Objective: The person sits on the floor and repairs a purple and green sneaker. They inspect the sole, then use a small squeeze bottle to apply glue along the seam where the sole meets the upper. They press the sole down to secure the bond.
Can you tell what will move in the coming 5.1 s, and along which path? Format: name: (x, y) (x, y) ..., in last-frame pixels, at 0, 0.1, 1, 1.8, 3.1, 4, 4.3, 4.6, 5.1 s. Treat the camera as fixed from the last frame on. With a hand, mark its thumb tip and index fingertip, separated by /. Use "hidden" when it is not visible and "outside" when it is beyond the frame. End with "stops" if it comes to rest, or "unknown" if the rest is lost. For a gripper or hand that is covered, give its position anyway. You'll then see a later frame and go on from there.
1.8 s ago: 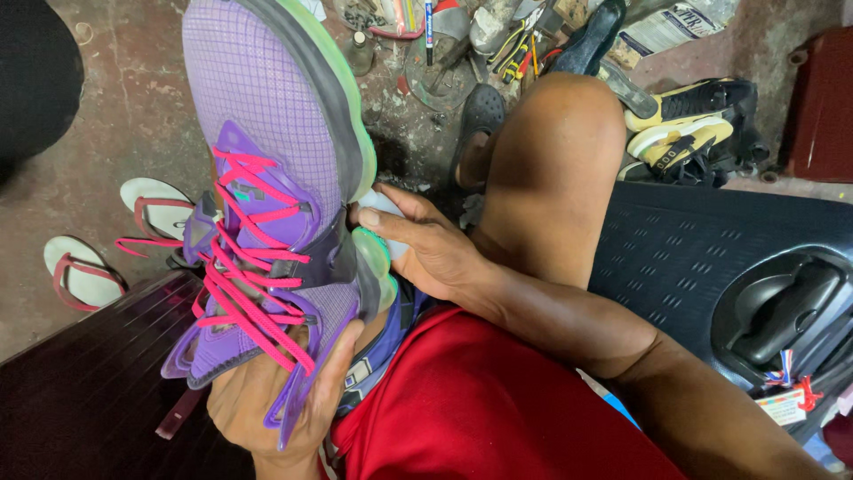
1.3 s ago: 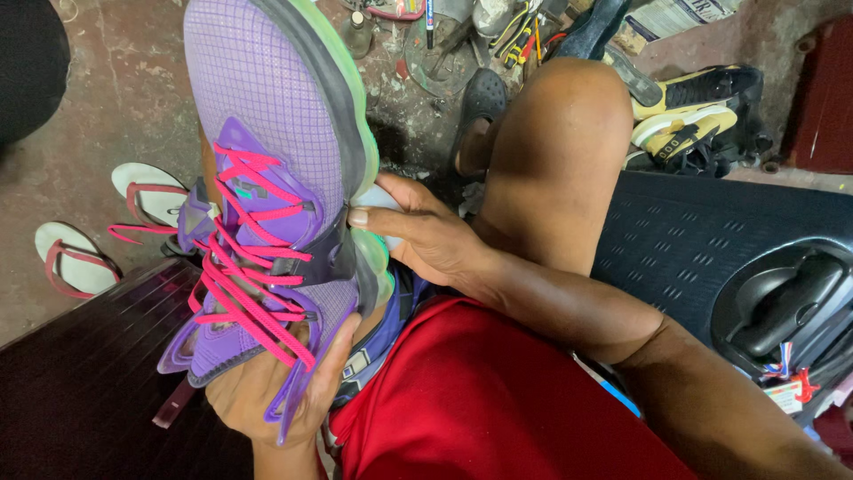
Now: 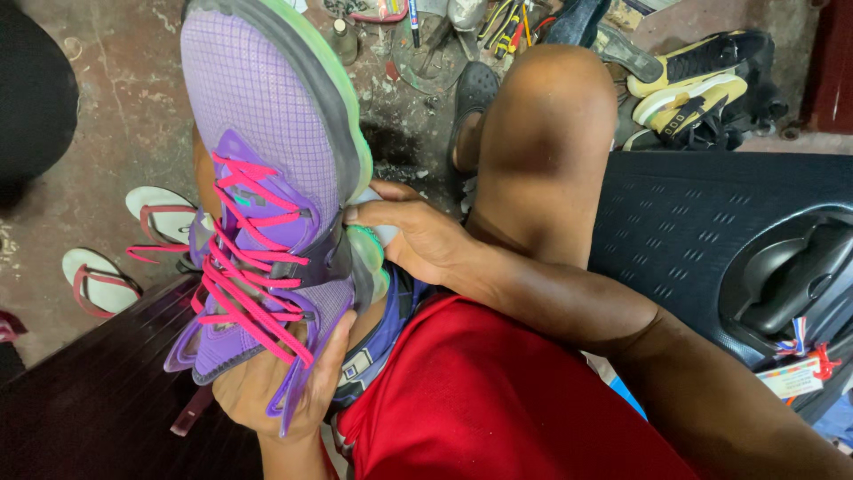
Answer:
purple and green sneaker: (277, 211) (281, 208) (264, 212) (248, 222) (264, 200) (264, 208) (255, 221) (260, 210) (260, 209)
small white glue squeeze bottle: (371, 211) (373, 212) (371, 205) (373, 205) (394, 198) (393, 199) (429, 209) (444, 206) (438, 211)
left hand: (350, 309)/(303, 319) (349, 308)/(303, 318) (337, 304)/(302, 307) (316, 310)/(282, 309) (335, 303)/(288, 313) (337, 306)/(287, 311) (334, 314)/(296, 321) (346, 306)/(303, 318) (346, 306)/(303, 313)
right hand: (355, 217)/(330, 196) (354, 219)/(329, 196) (354, 220)/(343, 202) (363, 228)/(348, 198) (369, 227)/(368, 203) (369, 229)/(366, 202) (419, 229)/(411, 203) (436, 228)/(442, 187) (432, 226)/(437, 188)

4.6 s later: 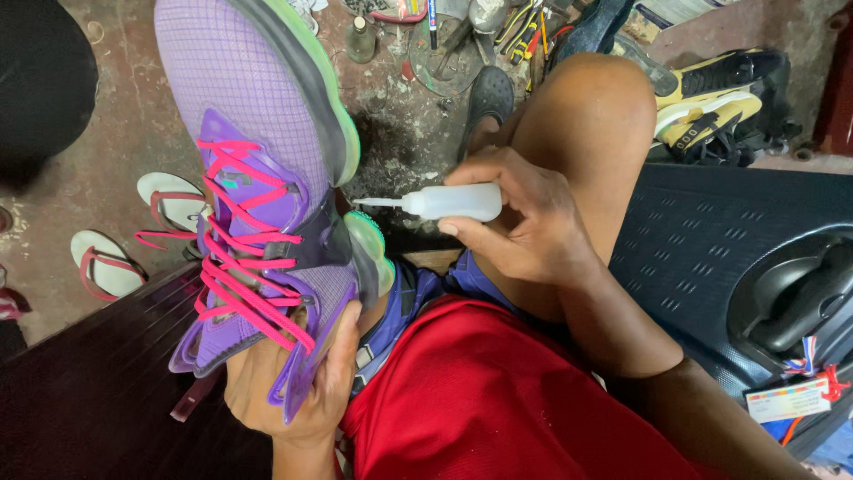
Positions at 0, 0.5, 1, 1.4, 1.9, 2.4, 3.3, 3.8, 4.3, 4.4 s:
small white glue squeeze bottle: (453, 203) (448, 207) (444, 210) (441, 212) (451, 207) (410, 192) (391, 200) stops
right hand: (444, 224)/(452, 184) (440, 222)/(447, 184) (438, 225)/(444, 187) (433, 226)/(440, 187) (447, 222)/(453, 185) (391, 214)/(386, 191) (381, 226)/(363, 194) stops

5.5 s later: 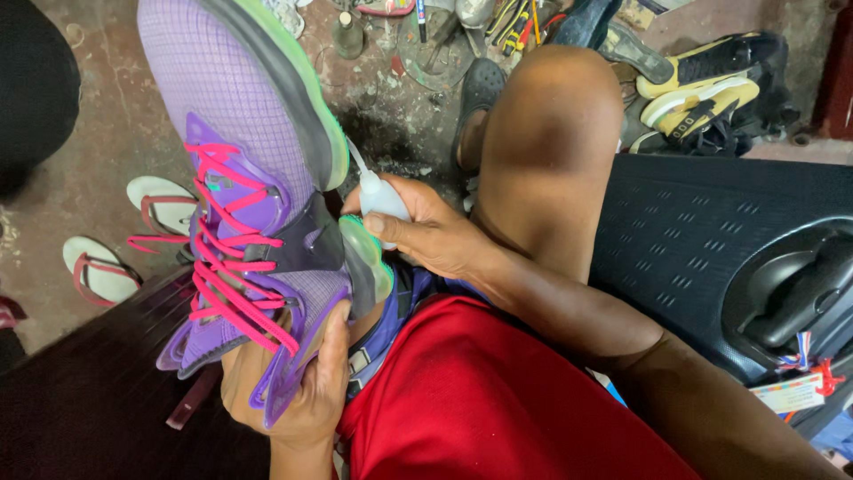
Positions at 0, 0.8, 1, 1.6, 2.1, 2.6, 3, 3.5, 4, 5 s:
purple and green sneaker: (260, 207) (245, 209) (219, 216) (173, 95) (222, 95) (288, 66) (368, 63) (412, 0) (342, 40) (249, 83)
small white glue squeeze bottle: (381, 201) (380, 213) (420, 168) (406, 148) (418, 158) hidden hidden hidden hidden hidden
left hand: (340, 297)/(316, 303) (299, 308)/(268, 309) (169, 340)/(165, 306) (104, 246)/(125, 217) (183, 204)/(203, 179) (281, 132)/(307, 95) (312, 130)/(334, 93) (357, 154)/(332, 90) (358, 172)/(323, 127) (321, 214)/(278, 178)
right hand: (366, 223)/(349, 210) (366, 222)/(351, 209) (410, 167)/(389, 155) (391, 150)/(397, 144) (417, 158)/(423, 141) (431, 101)/(358, 83) (423, 159)/(376, 102) (450, 125)/(445, 3) (409, 169)/(385, 30) (363, 216)/(331, 68)

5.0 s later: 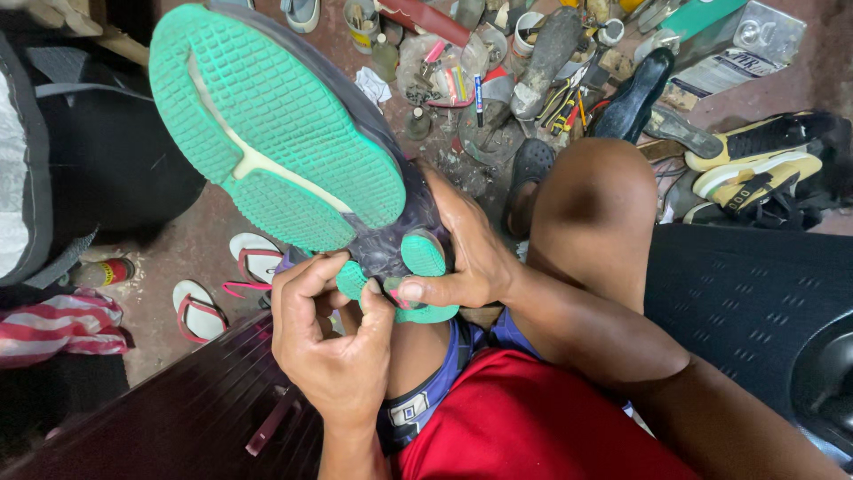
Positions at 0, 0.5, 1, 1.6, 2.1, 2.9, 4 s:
purple and green sneaker: (327, 184) (314, 191) (311, 192) (282, 229) (289, 212) (278, 204) (357, 169)
left hand: (372, 285)/(341, 257) (360, 292)/(340, 264) (351, 302)/(336, 275) (329, 301)/(316, 272) (356, 306)/(288, 274) (350, 297)/(271, 270) (370, 282)/(341, 239)
right hand: (407, 293)/(390, 168) (405, 295)/(390, 173) (403, 302)/(381, 182) (377, 319)/(366, 204) (377, 306)/(375, 186) (359, 298)/(360, 178) (423, 223)/(373, 193)

